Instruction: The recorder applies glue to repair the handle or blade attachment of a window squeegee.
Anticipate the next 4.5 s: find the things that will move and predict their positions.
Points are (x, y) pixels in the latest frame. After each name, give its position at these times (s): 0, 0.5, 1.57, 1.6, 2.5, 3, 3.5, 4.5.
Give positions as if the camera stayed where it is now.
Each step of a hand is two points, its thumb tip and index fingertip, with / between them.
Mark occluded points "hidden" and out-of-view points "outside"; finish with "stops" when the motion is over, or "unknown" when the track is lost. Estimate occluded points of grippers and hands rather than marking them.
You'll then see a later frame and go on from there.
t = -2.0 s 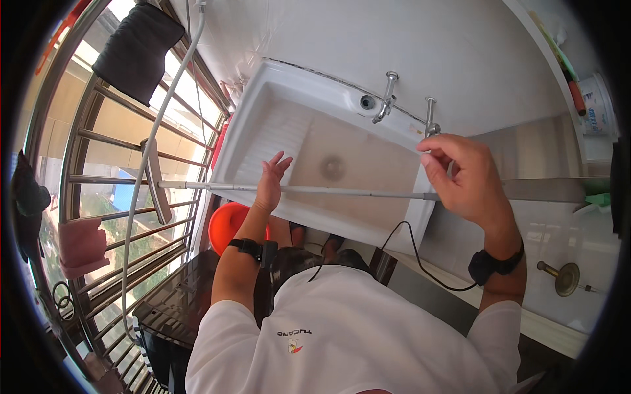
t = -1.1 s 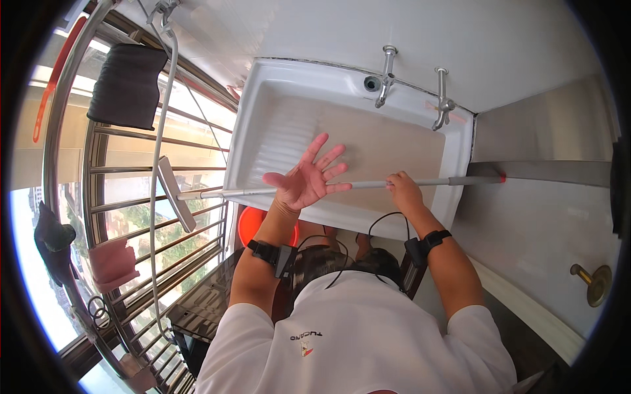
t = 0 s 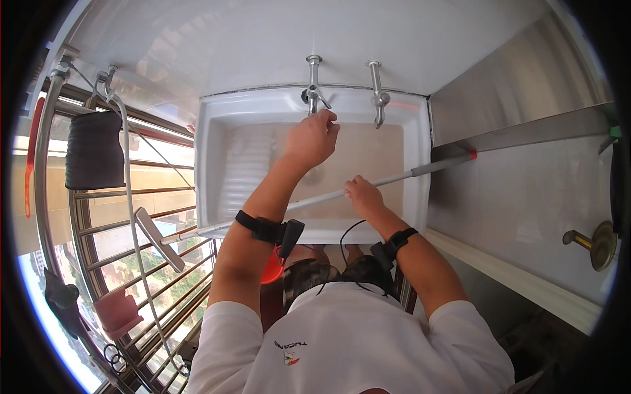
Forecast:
long-handled window squeegee: (320, 199) (323, 200) (322, 198) (319, 199) (311, 200) (309, 201) (308, 200) (324, 196)
left hand: (331, 131)/(322, 125) (318, 122)/(317, 127) (301, 126)/(306, 124) (298, 127)/(302, 120) (251, 191)/(252, 189) (260, 204)/(260, 205) (255, 201)/(253, 202) (248, 195)/(249, 190)

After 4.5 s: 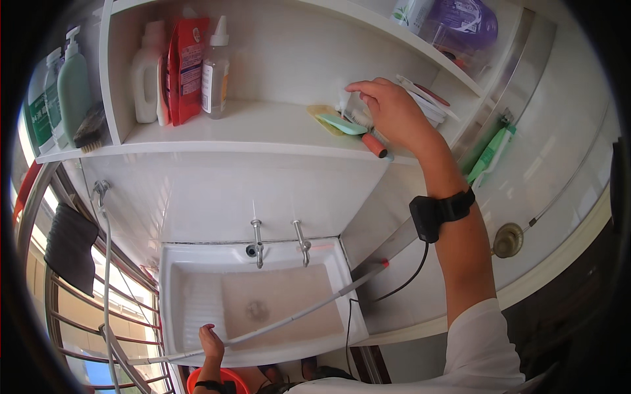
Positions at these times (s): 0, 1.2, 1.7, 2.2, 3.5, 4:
long-handled window squeegee: (276, 326) (263, 328) (251, 334) stops
small white glue bottle: (343, 100) (391, 112) (266, 317) (259, 326) (267, 321) (270, 319)
small orange glue cap: hidden (400, 153) (253, 325) hidden hidden hidden
left hand: (210, 330)/(210, 326) (215, 328)/(211, 322) (222, 329)/(218, 325) (241, 331)/(240, 337) (228, 336)/(227, 337) (227, 337)/(226, 336)
right hand: (371, 101)/(358, 90) (392, 128)/(374, 82) (266, 311)/(263, 313) (259, 323)/(258, 323) (264, 322)/(263, 318) (266, 321)/(265, 316)

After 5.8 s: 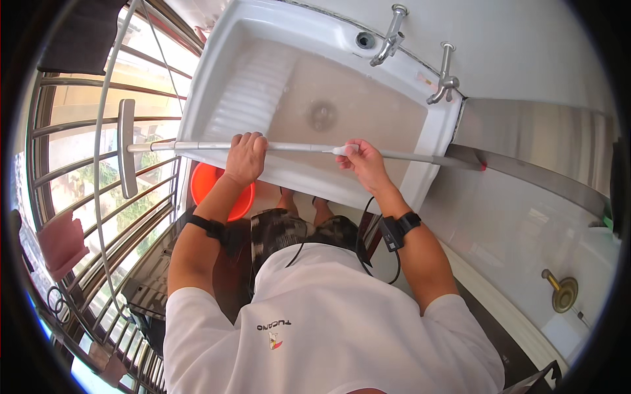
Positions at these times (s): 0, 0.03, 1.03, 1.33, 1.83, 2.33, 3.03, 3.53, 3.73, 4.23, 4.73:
small white glue bottle: (345, 150) (345, 150) (335, 142) (336, 142) (339, 143) (338, 142) (338, 141) (341, 141) (342, 144) (337, 144) (343, 143)
left hand: (264, 144)/(261, 143) (263, 143)/(260, 142) (265, 129)/(260, 128) (266, 128)/(261, 127) (266, 128)/(261, 126) (266, 128)/(262, 126) (266, 128)/(261, 126) (266, 128)/(262, 126) (266, 128)/(261, 126) (266, 125)/(261, 125) (266, 132)/(262, 130)
right hand: (347, 147)/(345, 145) (347, 147)/(344, 145) (332, 142)/(333, 138) (332, 143)/(334, 137) (335, 143)/(338, 138) (335, 141)/(336, 138) (334, 140)/(336, 137) (337, 139)/(339, 135) (339, 142)/(342, 138) (334, 144)/(338, 139) (342, 139)/(343, 137)

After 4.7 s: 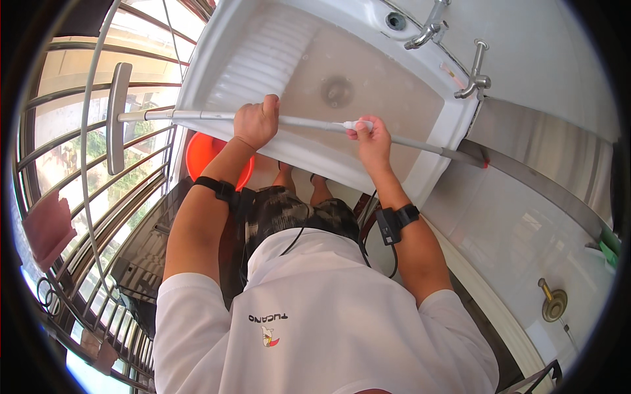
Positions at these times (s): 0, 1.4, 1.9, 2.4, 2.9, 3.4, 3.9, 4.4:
long-handled window squeegee: (313, 123) (311, 130) (310, 130) (304, 129) (302, 128) (300, 128) (328, 136) (340, 129)
small white glue bottle: (358, 125) (353, 131) (344, 121) (307, 103) (304, 104) (297, 102) (356, 87) hidden
small orange glue cap: hidden hidden hidden (282, 112) (281, 112) (281, 111) (339, 85) hidden
left hand: (276, 104)/(272, 102) (276, 114)/(275, 112) (275, 116)/(276, 111) (280, 113)/(276, 112) (281, 113)/(277, 114) (279, 113)/(274, 115) (271, 118)/(271, 102) (271, 109)/(272, 97)
right hand: (358, 120)/(359, 118) (350, 129)/(353, 126) (353, 115)/(346, 114) (308, 96)/(301, 97) (305, 97)/(297, 99) (299, 95)/(293, 98) (374, 88)/(361, 80) unknown

